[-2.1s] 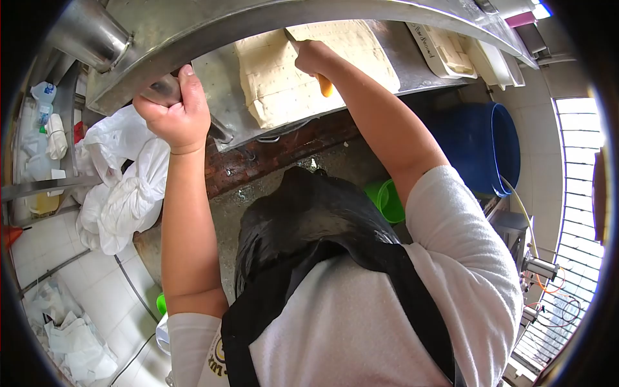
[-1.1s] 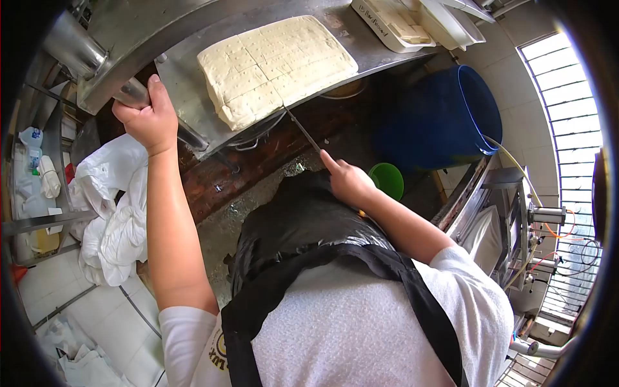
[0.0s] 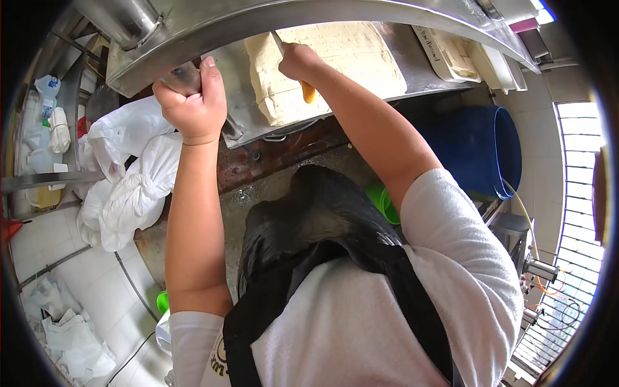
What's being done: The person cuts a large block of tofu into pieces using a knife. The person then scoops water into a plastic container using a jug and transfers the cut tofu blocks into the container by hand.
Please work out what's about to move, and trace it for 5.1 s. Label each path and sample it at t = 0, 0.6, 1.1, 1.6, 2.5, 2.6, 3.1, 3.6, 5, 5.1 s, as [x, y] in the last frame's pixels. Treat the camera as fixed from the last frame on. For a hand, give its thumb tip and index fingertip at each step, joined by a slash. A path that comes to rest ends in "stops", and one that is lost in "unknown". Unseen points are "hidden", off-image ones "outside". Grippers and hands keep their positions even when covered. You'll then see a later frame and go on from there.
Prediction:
knife with orange handle: [290, 60] [296, 77] [316, 135] [350, 194] [385, 70] [382, 61] [372, 51] [395, 92] [388, 47] [391, 48]
left hand: [213, 61]/[175, 63] [217, 61]/[177, 66] [218, 60]/[179, 69] [220, 59]/[186, 72] [201, 58]/[187, 69] [204, 58]/[193, 66] [203, 58]/[206, 66] [201, 60]/[194, 71] stops
right hand: [290, 65]/[283, 47] [298, 85]/[293, 79] [319, 145]/[315, 132] [362, 223]/[356, 195] [389, 77]/[383, 55] [386, 65]/[377, 44] [375, 53]/[368, 50] [397, 96]/[386, 81] [390, 50]/[384, 47] [394, 52]/[389, 51]

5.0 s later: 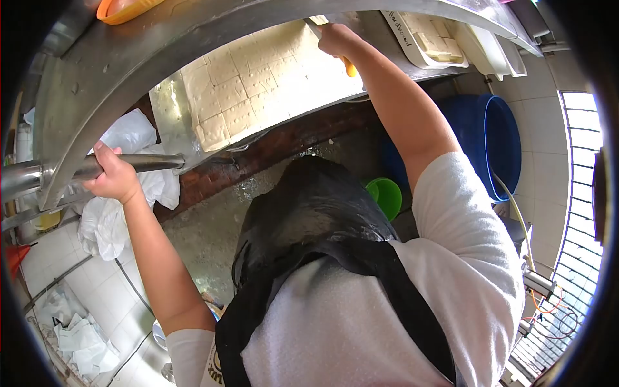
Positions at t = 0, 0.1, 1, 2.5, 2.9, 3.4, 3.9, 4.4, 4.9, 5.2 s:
knife with orange handle: [328, 41] [330, 42] [393, 205] hidden hidden hidden hidden hidden hidden hidden
large tofu slab: [269, 79] [269, 79] [269, 79] [278, 80] [273, 89] [256, 96] [251, 99] [276, 81] stops
white rectangular plastic container: [493, 52] [493, 52] [493, 52] [493, 52] [493, 52] [493, 52] [493, 52] [494, 52] [491, 49] [436, 47]
left hand: [97, 141]/[99, 144] [97, 141]/[100, 145] [100, 140]/[90, 151] [195, 101]/[195, 113] [191, 105]/[190, 115] [176, 112]/[185, 127] [193, 116]/[177, 126] [245, 99]/[234, 100] [371, 81]/[362, 76] [420, 49]/[380, 41]
right hand: [329, 44]/[324, 41] [332, 46]/[329, 45] [402, 226]/[399, 203] [343, 27]/[345, 26] [325, 27]/[324, 22] [306, 43]/[306, 35] [406, 120]/[409, 119] [516, 68]/[510, 78] [498, 70]/[496, 65] [456, 86]/[461, 78]

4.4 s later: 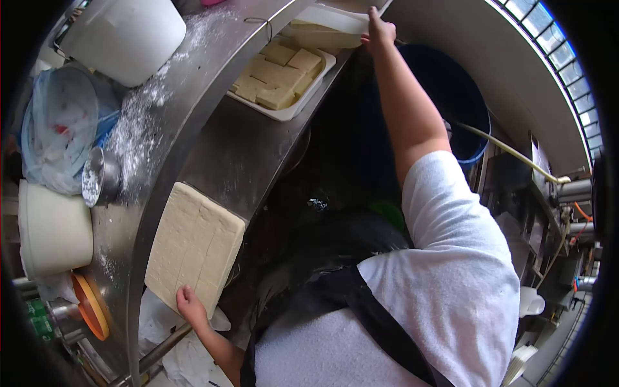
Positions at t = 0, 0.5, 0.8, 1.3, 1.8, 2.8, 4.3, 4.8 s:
white rectangular plastic container: [334, 21] [315, 34] [249, 132] [243, 164] [232, 153] stops
white plastic jug: [530, 302] [530, 302] [530, 302] [530, 302] [530, 302] [530, 302] [540, 291] [518, 166]
left hand: [186, 286]/[184, 286] [230, 229]/[225, 225] [223, 179]/[211, 183] [230, 212]/[212, 202] [250, 191]/[235, 182] [359, 261]/[355, 248] [371, 293]/[359, 282] [279, 206]/[262, 194]
right hand: [369, 9]/[379, 23] [339, 50]/[337, 43] [288, 161]/[297, 132] [353, 184]/[352, 178] [439, 142]/[440, 142] [473, 275]/[477, 271] [554, 286]/[556, 291] [552, 170]/[552, 169]

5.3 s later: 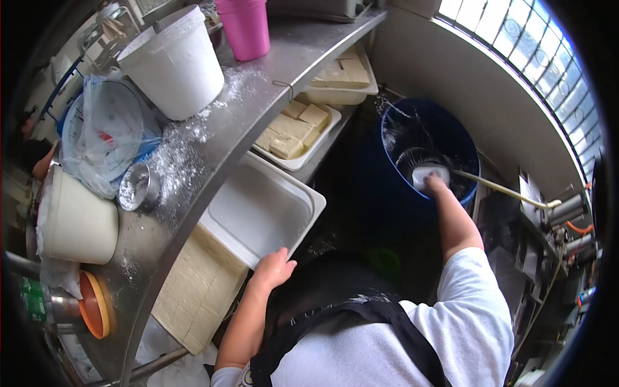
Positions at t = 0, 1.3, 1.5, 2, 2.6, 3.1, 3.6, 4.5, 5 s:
white rectangular plastic container: [259, 209] [258, 208] [253, 212] [257, 214] [263, 213] [261, 211] [259, 209] [258, 209] [247, 208]
white plastic jug: [429, 177] [397, 147] [366, 183] [323, 194] [412, 140] [419, 164] [408, 163] [361, 204] [336, 180]
left hand: [293, 262]/[284, 257] [291, 247]/[272, 224] [290, 248]/[275, 227] [281, 250]/[273, 230] [288, 249]/[274, 226] unknown
right hand: [422, 192]/[424, 182] [398, 122]/[395, 99] [340, 170]/[326, 146] [280, 231]/[274, 224] [382, 140]/[379, 129] [408, 175]/[405, 171] [402, 156]/[407, 157] [320, 203]/[310, 180] [288, 247]/[287, 240]

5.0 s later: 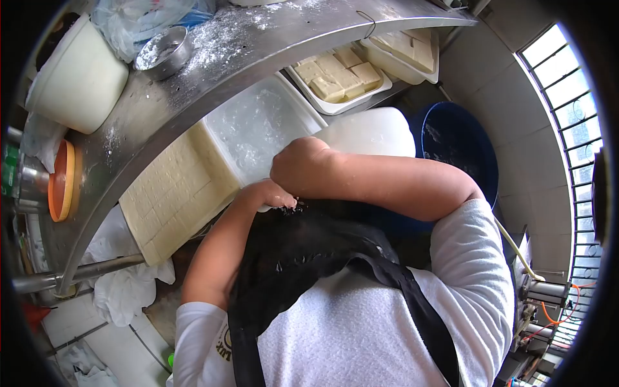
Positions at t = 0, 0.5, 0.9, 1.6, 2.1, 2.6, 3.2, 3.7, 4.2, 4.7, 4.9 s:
white rectangular plastic container: [263, 131] [273, 137] [276, 131] [279, 142] stops
white plastic jug: [366, 140] [454, 141] [442, 169] stops
small cut tofu block: hidden hidden hidden [215, 184] [218, 191] [208, 195] [248, 154] [233, 155] [213, 157] stops
left hand: [294, 206]/[294, 199] [289, 191]/[287, 189] [299, 186]/[293, 183] [211, 237]/[211, 235] [194, 240]/[199, 243] [194, 240]/[201, 240] [199, 239]/[208, 240] [193, 244]/[202, 245] [192, 237]/[202, 239] [197, 235]/[207, 238] [198, 237]/[207, 241]
right hand: [296, 182]/[298, 175] [429, 113]/[432, 98] [355, 144]/[355, 134] [240, 192]/[240, 180] [215, 186]/[233, 172] [208, 194]/[221, 179] [245, 146]/[250, 146] [217, 162]/[220, 154] [195, 209]/[216, 188] [210, 195]/[235, 190] [200, 202]/[224, 189]

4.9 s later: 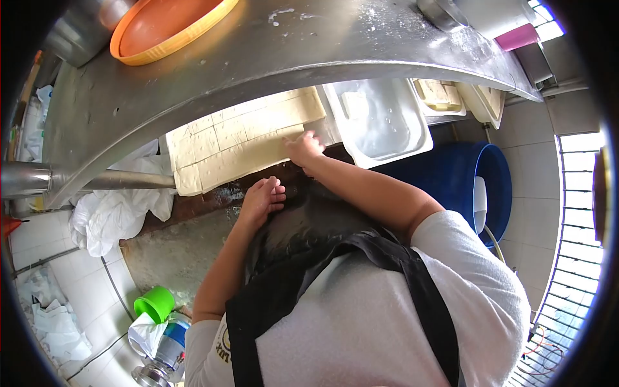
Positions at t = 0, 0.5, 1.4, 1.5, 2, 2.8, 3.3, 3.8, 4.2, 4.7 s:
small cut tofu block: [289, 141] [288, 141] [298, 138] [302, 132] [354, 116] [361, 115] stops
small cut tofu block: [262, 151] [262, 151] [262, 151] [262, 151] [262, 151] [262, 151] [263, 150] [275, 147] [310, 130] [343, 96]
left hand: [273, 177]/[279, 184] [269, 178]/[274, 184] [278, 176]/[283, 182] [280, 175]/[284, 181] [281, 173]/[287, 178] [260, 170]/[267, 172] [254, 167]/[268, 164] [261, 177]/[270, 174] [257, 175]/[263, 175] [257, 174]/[262, 175]
right hand: [283, 140]/[310, 137] [279, 129]/[292, 132] [298, 133]/[314, 123] [302, 129]/[317, 120] [356, 106]/[356, 109] [265, 152]/[287, 139] [253, 149]/[260, 138] [273, 142]/[276, 137] [313, 118]/[307, 114] [345, 82]/[348, 73]

